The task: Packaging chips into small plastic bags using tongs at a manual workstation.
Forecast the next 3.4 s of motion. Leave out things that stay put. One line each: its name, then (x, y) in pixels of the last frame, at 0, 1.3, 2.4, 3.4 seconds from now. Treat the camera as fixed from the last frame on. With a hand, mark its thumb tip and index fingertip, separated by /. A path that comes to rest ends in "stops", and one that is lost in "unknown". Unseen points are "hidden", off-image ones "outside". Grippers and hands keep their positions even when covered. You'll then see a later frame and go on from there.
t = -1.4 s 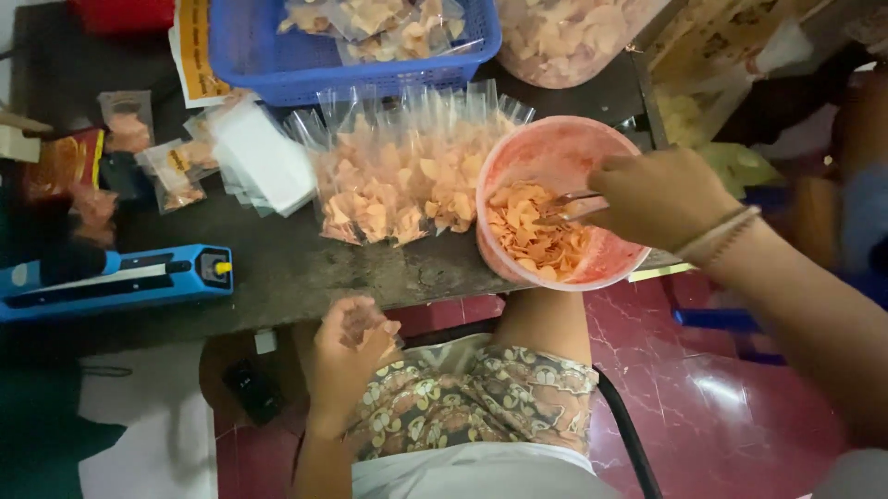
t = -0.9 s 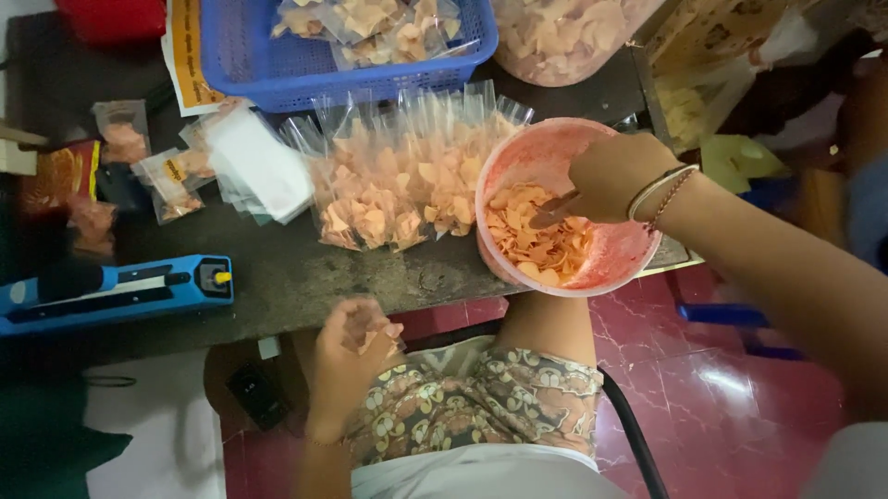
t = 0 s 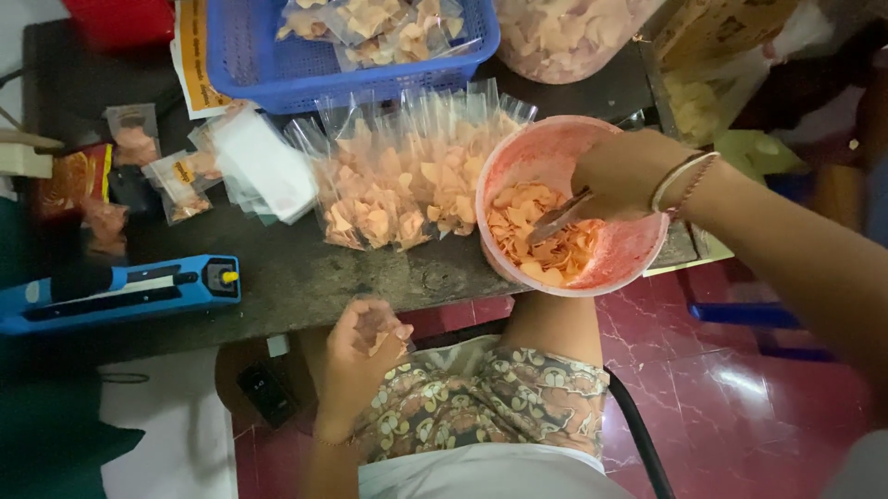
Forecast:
metal tongs with teal handles: (565, 215) (666, 146) (666, 152) (649, 162)
small clear plastic bag: (377, 333) (512, 205) (525, 204) (534, 205)
small bunch of orange chips: hidden (571, 170) (572, 171) (540, 196)
left hand: (404, 326)/(392, 313) (518, 243)/(515, 203) (529, 235)/(520, 198) (557, 231)/(542, 196)
right hand: (556, 216)/(617, 215) (696, 177)/(693, 109) (701, 177)/(687, 108) (680, 181)/(667, 125)

